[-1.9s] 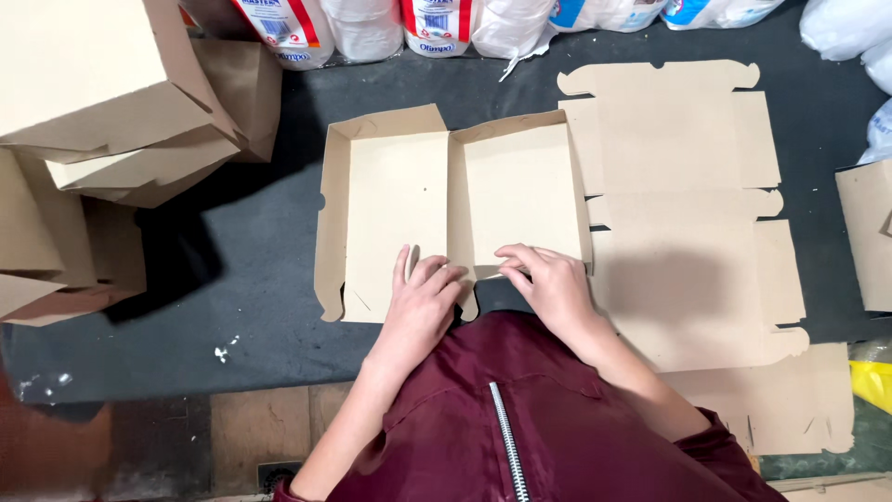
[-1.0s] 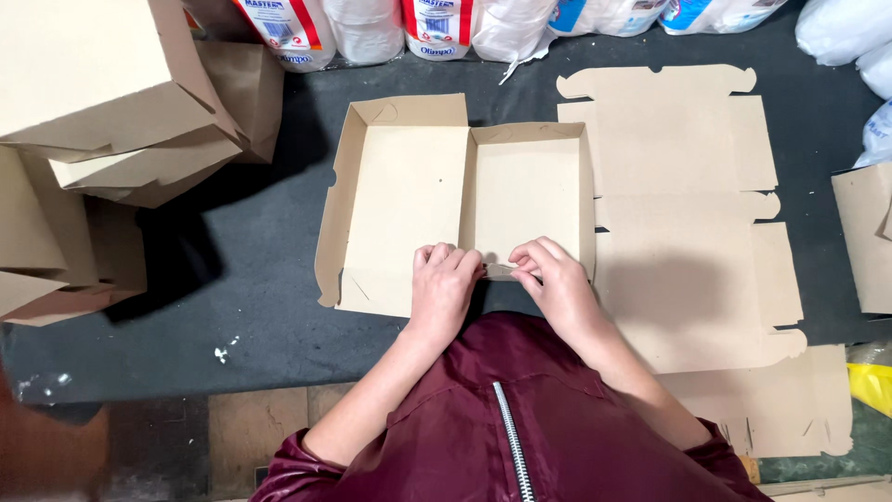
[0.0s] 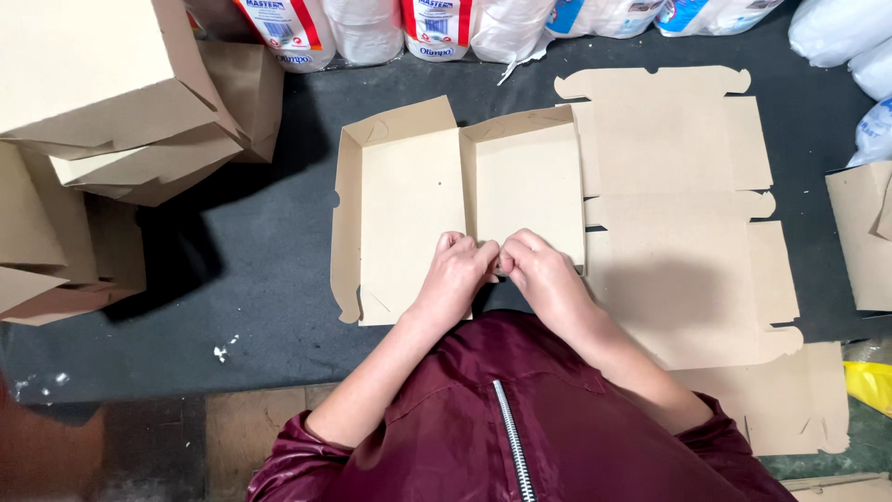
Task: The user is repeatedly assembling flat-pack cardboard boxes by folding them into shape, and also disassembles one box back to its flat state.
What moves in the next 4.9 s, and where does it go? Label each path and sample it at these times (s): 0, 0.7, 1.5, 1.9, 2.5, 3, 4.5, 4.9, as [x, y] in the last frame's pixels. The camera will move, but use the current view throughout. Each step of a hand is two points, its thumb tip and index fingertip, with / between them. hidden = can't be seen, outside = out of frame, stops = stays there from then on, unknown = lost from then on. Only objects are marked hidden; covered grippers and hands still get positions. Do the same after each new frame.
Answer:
folded brown cardboard clamshell box: [461, 206] [458, 199] [465, 197] [470, 190] [476, 190] [521, 191] [529, 186] [527, 185]
left hand: [493, 275]/[484, 269] [456, 279]/[459, 278] [481, 266]/[479, 263] [483, 260]/[480, 255] [493, 257]/[491, 254] [503, 319]/[506, 256] [427, 266]/[416, 265] [440, 265]/[425, 272]
right hand: [510, 268]/[512, 270] [520, 265]/[523, 269] [518, 263]/[521, 269] [520, 258]/[523, 266] [524, 252]/[539, 259] [573, 245]/[581, 253] [481, 257]/[489, 264] [474, 258]/[482, 266]

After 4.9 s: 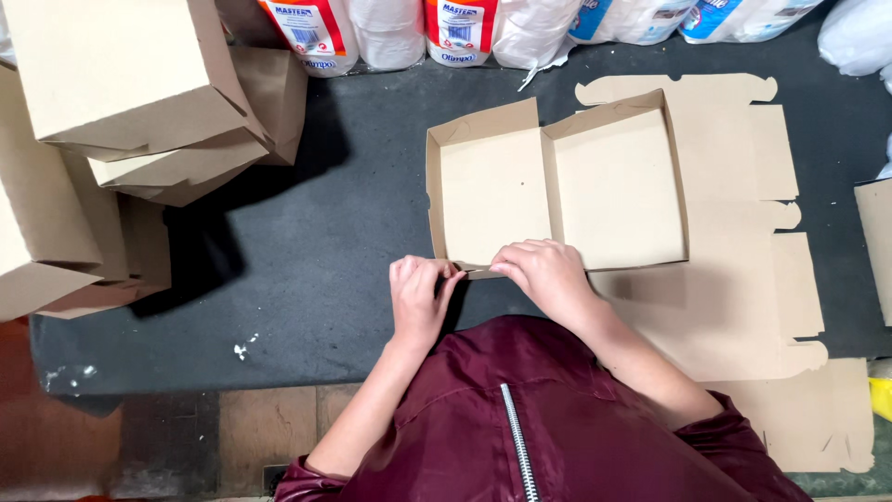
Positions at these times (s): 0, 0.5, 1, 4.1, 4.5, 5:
folded brown cardboard clamshell box: [551, 192] [477, 223] [507, 220] hidden hidden hidden
left hand: [461, 270]/[446, 277] [381, 237]/[363, 200] [428, 233]/[408, 204] [424, 251]/[421, 231] stops
right hand: [495, 264]/[502, 272] [525, 298]/[516, 300] [613, 225]/[600, 214] [879, 301]/outside [789, 322]/[816, 321] [793, 315]/[815, 331]

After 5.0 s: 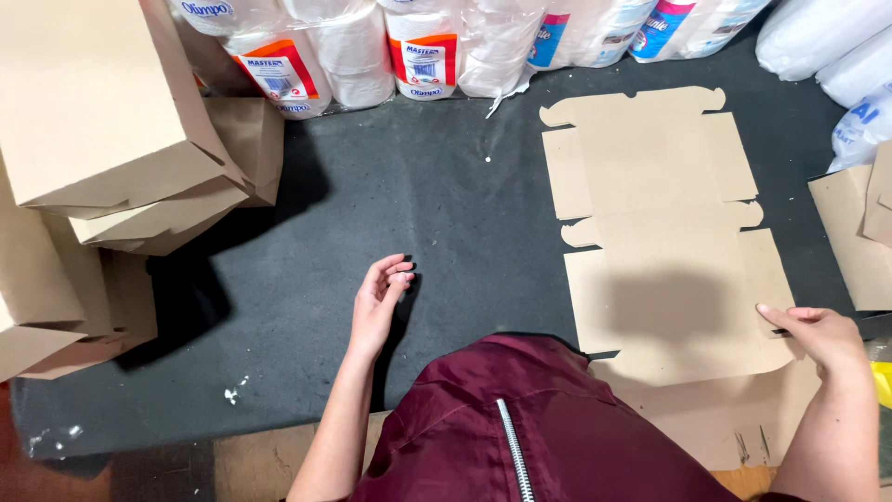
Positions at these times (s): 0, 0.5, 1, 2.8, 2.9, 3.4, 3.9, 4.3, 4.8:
die-cut brown cardboard box blank: [665, 229] [665, 231] [662, 233] [700, 240] [686, 230] [529, 154] [469, 204] [470, 221] [469, 217]
left hand: [401, 275]/[404, 259] [400, 276]/[402, 260] [400, 276]/[403, 261] [594, 389]/[593, 275] [592, 352]/[593, 275] [374, 280]/[391, 238] [344, 269]/[326, 248] [514, 329]/[529, 278] [511, 259]/[520, 260]
right hand: [763, 306]/[786, 320] [775, 313]/[803, 325] [786, 353]/[803, 329] [888, 237]/[871, 228] [858, 236]/[839, 231] [692, 185]/[691, 170] [627, 246]/[649, 229] [642, 266]/[663, 242] [636, 274]/[631, 258]

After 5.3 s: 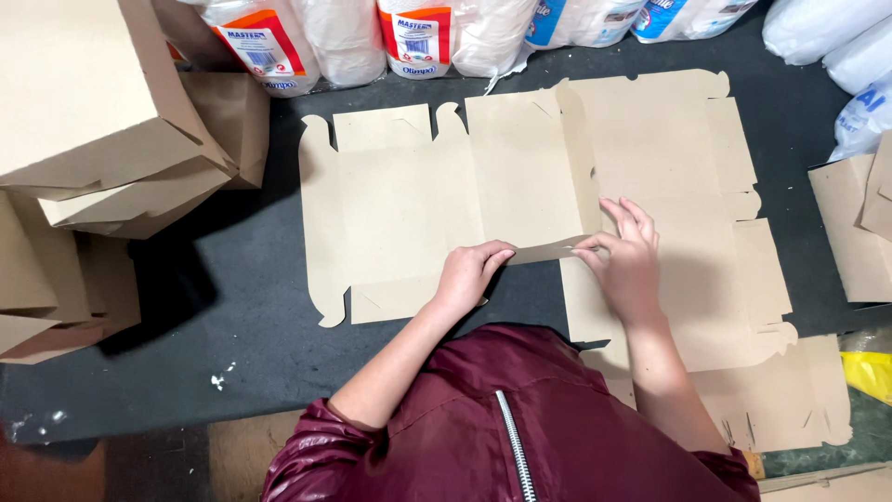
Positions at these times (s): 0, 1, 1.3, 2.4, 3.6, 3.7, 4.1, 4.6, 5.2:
die-cut brown cardboard box blank: [460, 202] [455, 202] [451, 195] [438, 173] [479, 181] [480, 181] [479, 180] [489, 180] [415, 192]
left hand: [509, 251]/[518, 252] [421, 323]/[423, 285] [404, 270]/[406, 270] [405, 263]/[403, 271] [407, 290]/[409, 292] [410, 289]/[412, 291] [417, 284]/[419, 287] [344, 272]/[331, 238] [328, 287]/[320, 271]
right hand: [577, 252]/[582, 246] [493, 302]/[478, 287] [481, 277]/[474, 273] [420, 253]/[413, 260] [445, 281]/[456, 287] [445, 281]/[456, 287] [438, 277]/[451, 285] [475, 289]/[484, 276] [528, 256]/[528, 218]

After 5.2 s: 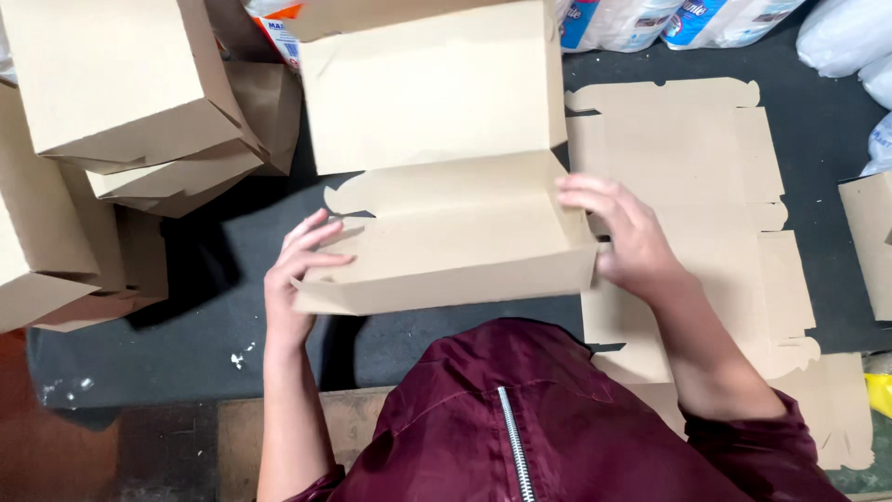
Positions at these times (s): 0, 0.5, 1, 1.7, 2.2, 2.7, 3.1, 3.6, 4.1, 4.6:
die-cut brown cardboard box blank: [446, 181] [452, 234] [457, 202] [472, 196] [462, 197] [456, 200] [460, 200] stops
left hand: [356, 270]/[350, 253] [529, 314]/[528, 310] [502, 301]/[519, 273] [503, 295]/[514, 278] [507, 301]/[514, 276] [481, 291]/[481, 279] [474, 285]/[471, 290] [487, 277]/[505, 262] [477, 279]/[502, 265] [488, 271]/[505, 267]
right hand: [553, 250]/[557, 212] [553, 245]/[596, 191] [587, 240]/[593, 199] [598, 294]/[582, 294] [557, 301]/[561, 292] [558, 283]/[558, 279] [560, 270]/[566, 273] [604, 260]/[578, 254] [591, 254]/[603, 258] [567, 257]/[576, 261]

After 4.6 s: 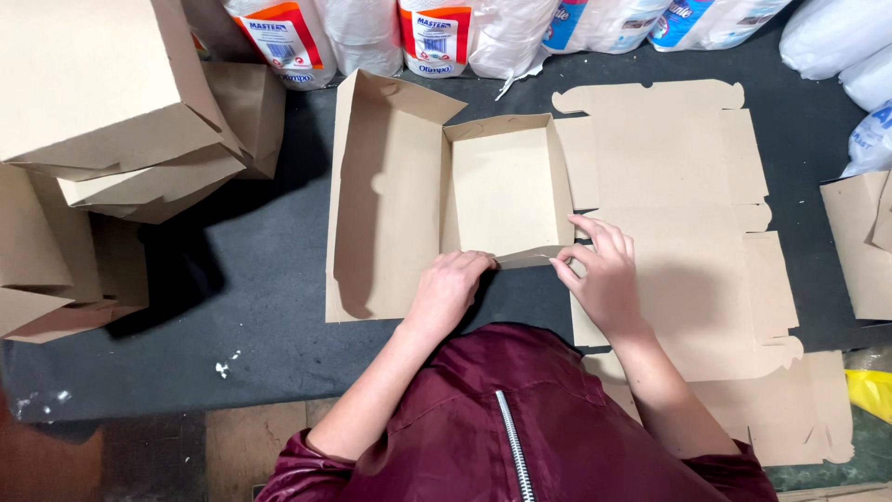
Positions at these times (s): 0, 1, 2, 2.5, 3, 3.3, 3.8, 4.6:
die-cut brown cardboard box blank: [446, 195] [443, 193] [445, 191] [445, 189] [447, 187] [521, 182] stops
left hand: [476, 273]/[493, 269] [459, 269]/[451, 267] [471, 269]/[463, 265] [458, 263]/[455, 270] [462, 259]/[458, 266] [475, 297]/[480, 263] [464, 285]/[468, 283] [430, 267]/[421, 272]
right hand: [554, 259]/[564, 262] [508, 261]/[524, 259] [500, 261]/[516, 266] [499, 260]/[516, 265] [512, 254]/[533, 260] [579, 246]/[601, 254] [486, 299]/[470, 260] [484, 257]/[484, 265]

